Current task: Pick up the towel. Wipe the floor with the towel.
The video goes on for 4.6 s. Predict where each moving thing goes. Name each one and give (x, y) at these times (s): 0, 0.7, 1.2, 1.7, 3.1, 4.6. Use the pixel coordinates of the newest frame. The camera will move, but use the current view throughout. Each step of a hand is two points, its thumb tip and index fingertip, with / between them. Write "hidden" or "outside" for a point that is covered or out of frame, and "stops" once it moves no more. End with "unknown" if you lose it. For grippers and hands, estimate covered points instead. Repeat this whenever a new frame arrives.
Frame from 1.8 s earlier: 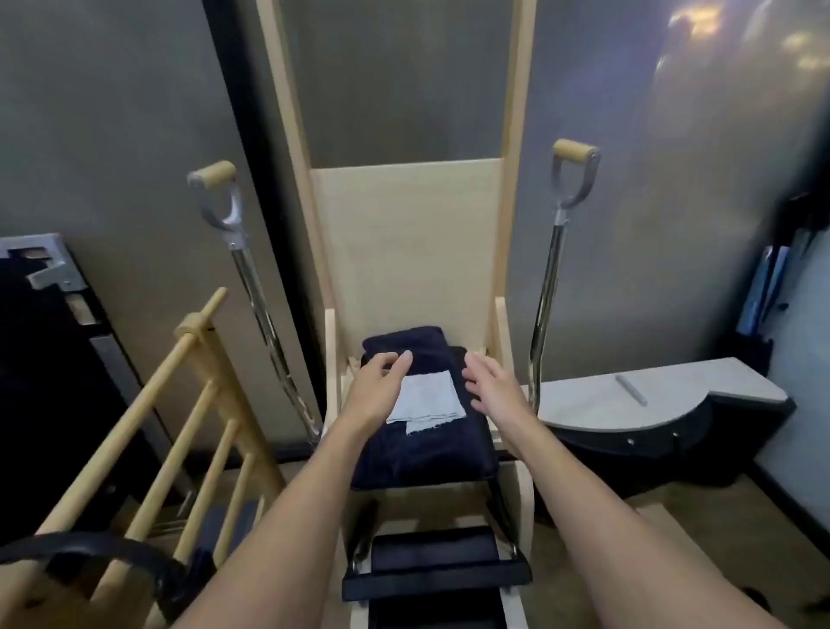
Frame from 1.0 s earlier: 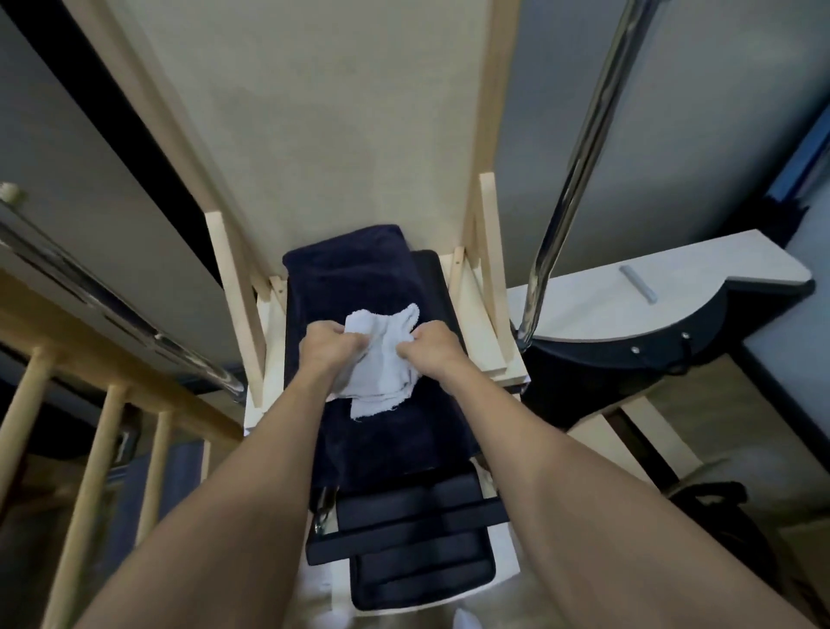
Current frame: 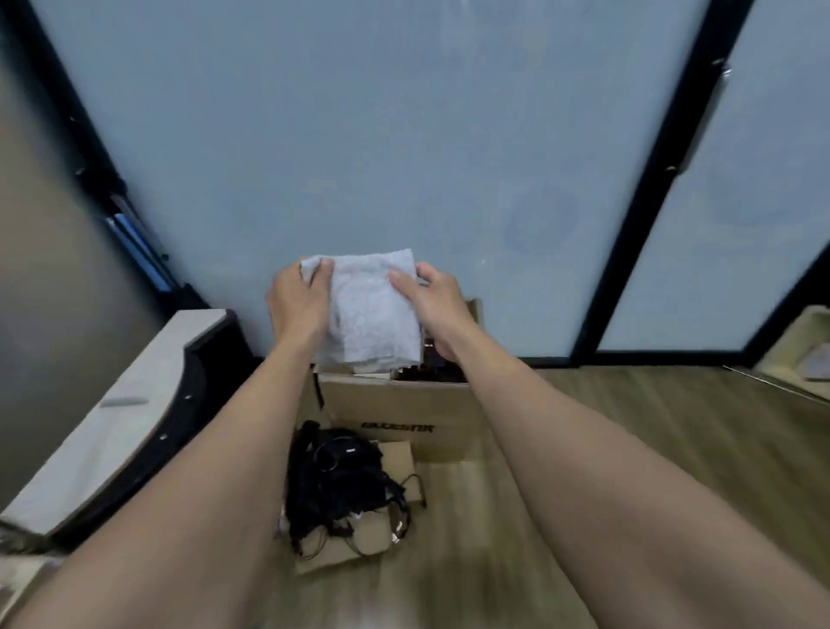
small white towel: (367, 311) (691, 285) (655, 298) (585, 365) (535, 393) (541, 396)
left hand: (323, 258)/(326, 281) (670, 273)/(660, 268) (631, 279)/(638, 277) (575, 356)/(576, 356) (525, 406)/(518, 398) (532, 407)/(526, 400)
right hand: (391, 278)/(390, 280) (726, 253)/(732, 264) (664, 283)/(657, 285) (592, 358)/(587, 355) (535, 398)/(531, 386) (545, 402)/(539, 391)

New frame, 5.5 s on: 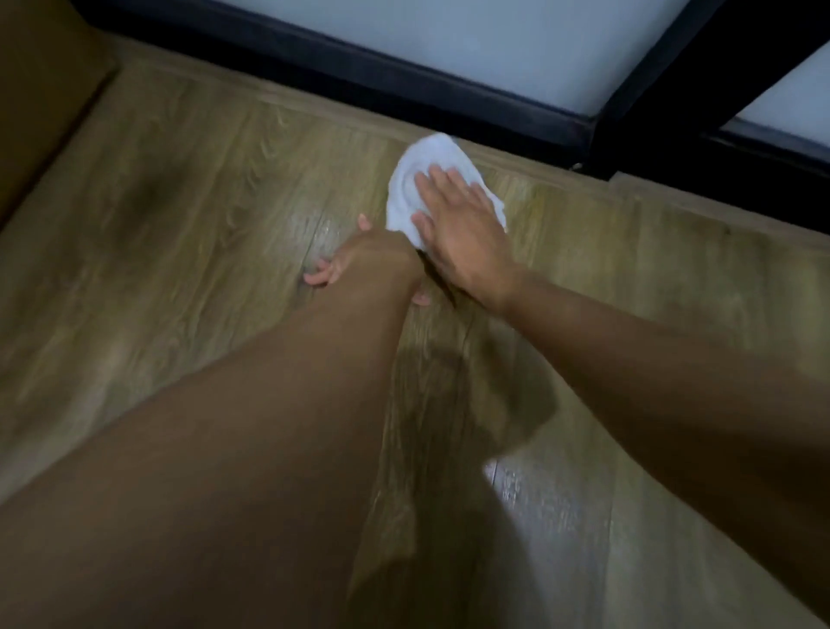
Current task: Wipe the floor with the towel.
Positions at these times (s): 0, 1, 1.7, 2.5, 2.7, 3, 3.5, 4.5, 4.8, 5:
small white towel: (438, 192) (503, 255) (593, 231) (652, 254) (650, 261) (671, 275) (700, 277) (716, 300) (744, 277) (746, 304)
left hand: (418, 298)/(362, 231) (448, 329)/(415, 236) (434, 326)/(407, 229) (567, 376)/(554, 258) (562, 376)/(552, 259) (560, 376)/(552, 257) (556, 366)/(546, 248) (679, 399)/(648, 315) (690, 428)/(650, 315) (685, 427)/(646, 312)
right hand: (422, 223)/(424, 186) (488, 265)/(488, 228) (582, 235)/(593, 205) (651, 267)/(663, 232) (635, 274)/(649, 240) (666, 279)/(679, 242) (683, 292)/(700, 246) (694, 314)/(684, 276) (712, 279)/(740, 247) (731, 318)/(731, 275)

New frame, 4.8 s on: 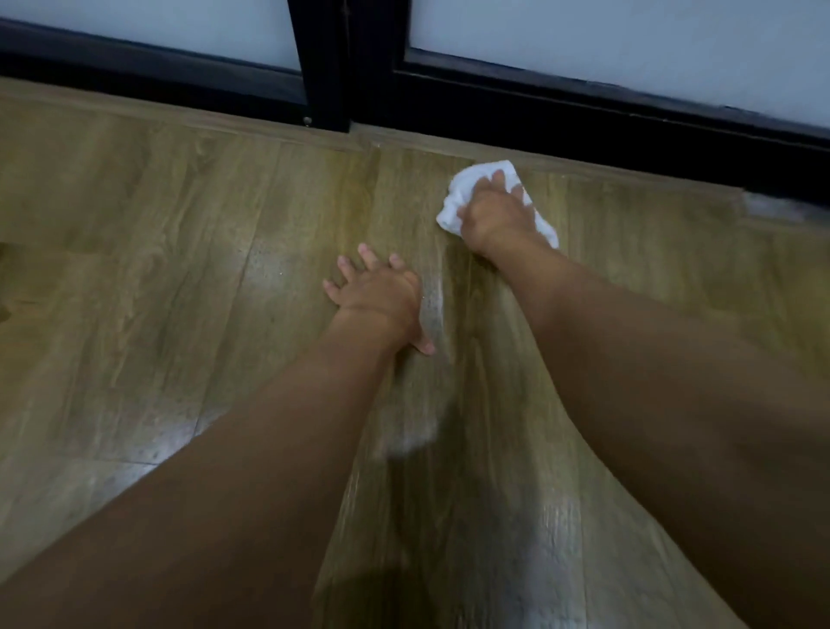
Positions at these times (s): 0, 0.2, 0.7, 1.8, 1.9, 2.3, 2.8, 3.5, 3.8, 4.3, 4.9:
small white towel: (490, 205) (475, 225) (481, 247) (531, 208) (529, 202) (559, 201) (567, 205) (616, 231) (589, 246) (649, 263) (719, 277)
left hand: (429, 353)/(388, 249) (429, 354)/(389, 249) (432, 350)/(392, 242) (446, 336)/(436, 227) (447, 337)/(440, 230) (489, 341)/(470, 235) (490, 338)/(473, 229) (488, 332)/(473, 229) (487, 326)/(471, 231) (586, 335)/(563, 271) (661, 386)/(623, 289)
right hand: (456, 210)/(486, 179) (459, 239)/(461, 201) (472, 270)/(456, 232) (515, 217)/(512, 186) (503, 201)/(513, 174) (539, 194)/(552, 172) (545, 210)/(553, 182) (597, 235)/(608, 206) (579, 259)/(579, 223) (635, 274)/(639, 239) (705, 279)/(714, 249)

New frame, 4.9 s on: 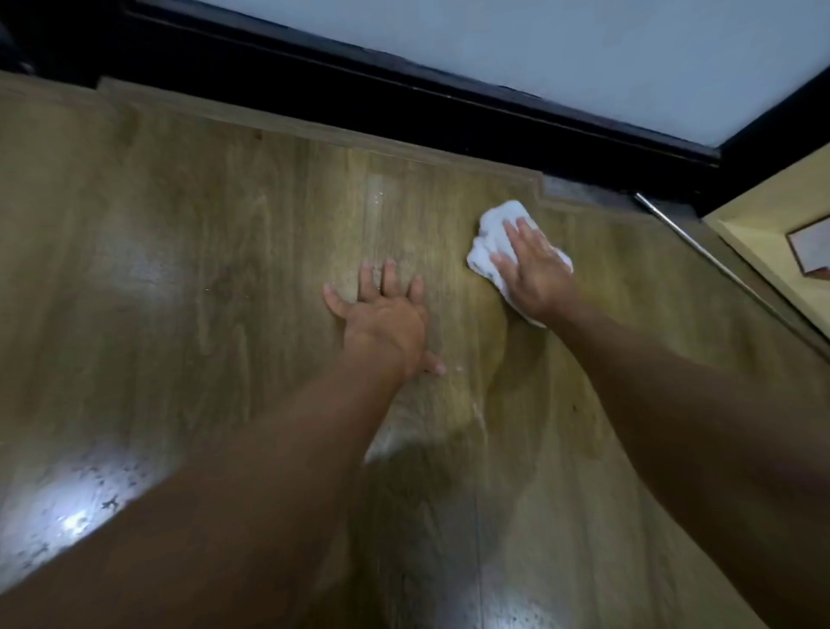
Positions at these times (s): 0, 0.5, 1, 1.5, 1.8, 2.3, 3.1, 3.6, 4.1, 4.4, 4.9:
small white towel: (514, 253) (547, 249) (598, 258) (631, 265) (649, 289) (660, 301) (641, 359) (594, 410) (564, 359) (599, 336) (599, 326)
left hand: (445, 362)/(414, 266) (453, 343)/(432, 275) (498, 370)/(515, 278) (499, 381)/(516, 277) (501, 380)/(513, 276) (518, 380)/(504, 282) (503, 411)/(501, 338) (511, 427)/(511, 337) (504, 422)/(505, 342) (509, 434)/(521, 333) (502, 431)/(521, 329)
right hand: (499, 255)/(510, 226) (534, 255)/(544, 226) (580, 252)/(600, 231) (615, 250)/(634, 237) (637, 295)/(646, 268) (648, 306)/(656, 279) (617, 350)/(640, 323) (579, 417)/(577, 370) (541, 370)/(545, 330) (577, 328)/(587, 299) (572, 322)/(590, 293)

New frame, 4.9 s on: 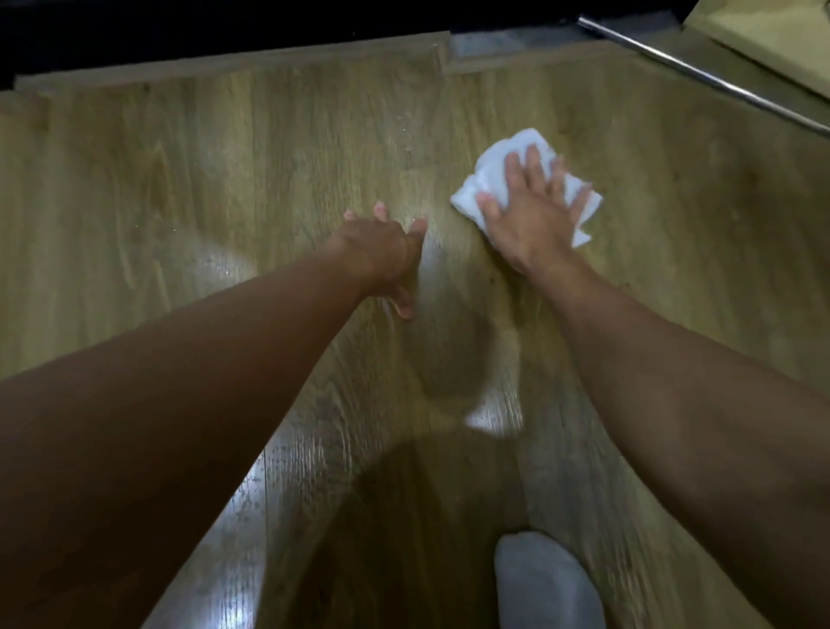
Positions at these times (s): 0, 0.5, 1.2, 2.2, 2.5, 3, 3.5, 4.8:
small white towel: (523, 191) (471, 207) (264, 250) (140, 257) (147, 245) (73, 265) (1, 275) outside
left hand: (410, 315)/(424, 211) (320, 300)/(330, 231) (214, 316)/(215, 266) (126, 350)/(105, 293) (64, 362)/(62, 321) (7, 374)/outside outside outside
right hand: (484, 192)/(511, 156) (431, 197)/(461, 164) (236, 281)/(240, 227) (116, 285)/(118, 238) (115, 256)/(123, 213) (22, 280)/(50, 228) outside outside

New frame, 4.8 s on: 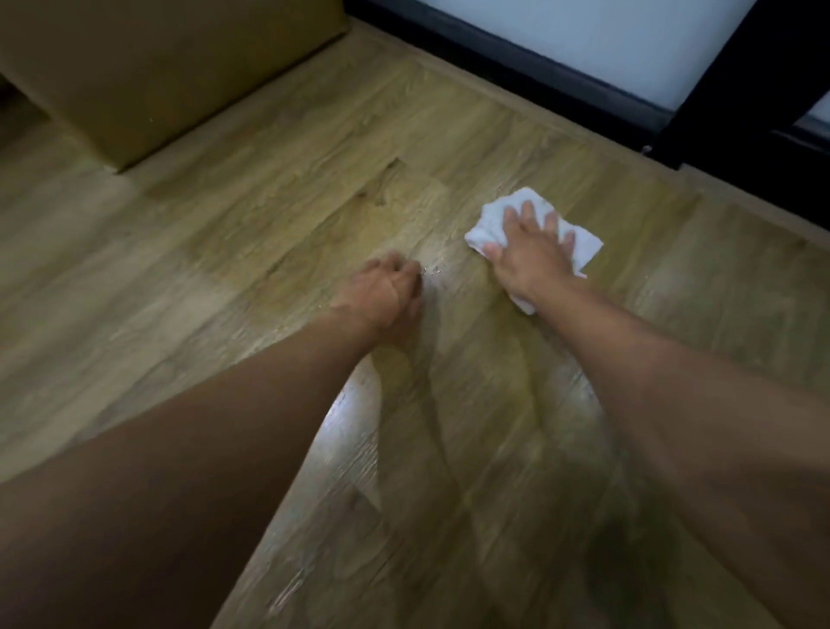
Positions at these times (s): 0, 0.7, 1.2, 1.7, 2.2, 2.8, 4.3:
small white towel: (529, 241) (421, 241) (367, 225) (297, 235) (232, 218) (201, 210) (282, 220)
left hand: (425, 296)/(417, 267) (375, 307)/(366, 250) (323, 281)/(310, 236) (216, 269)/(209, 245) (207, 268)/(209, 254) (141, 304)/(143, 290) (166, 296)/(159, 276)
right hand: (490, 241)/(506, 209) (396, 262)/(407, 226) (341, 251)/(351, 215) (271, 255)/(283, 223) (215, 235)/(218, 205) (176, 215)/(180, 190) (262, 230)/(267, 202)

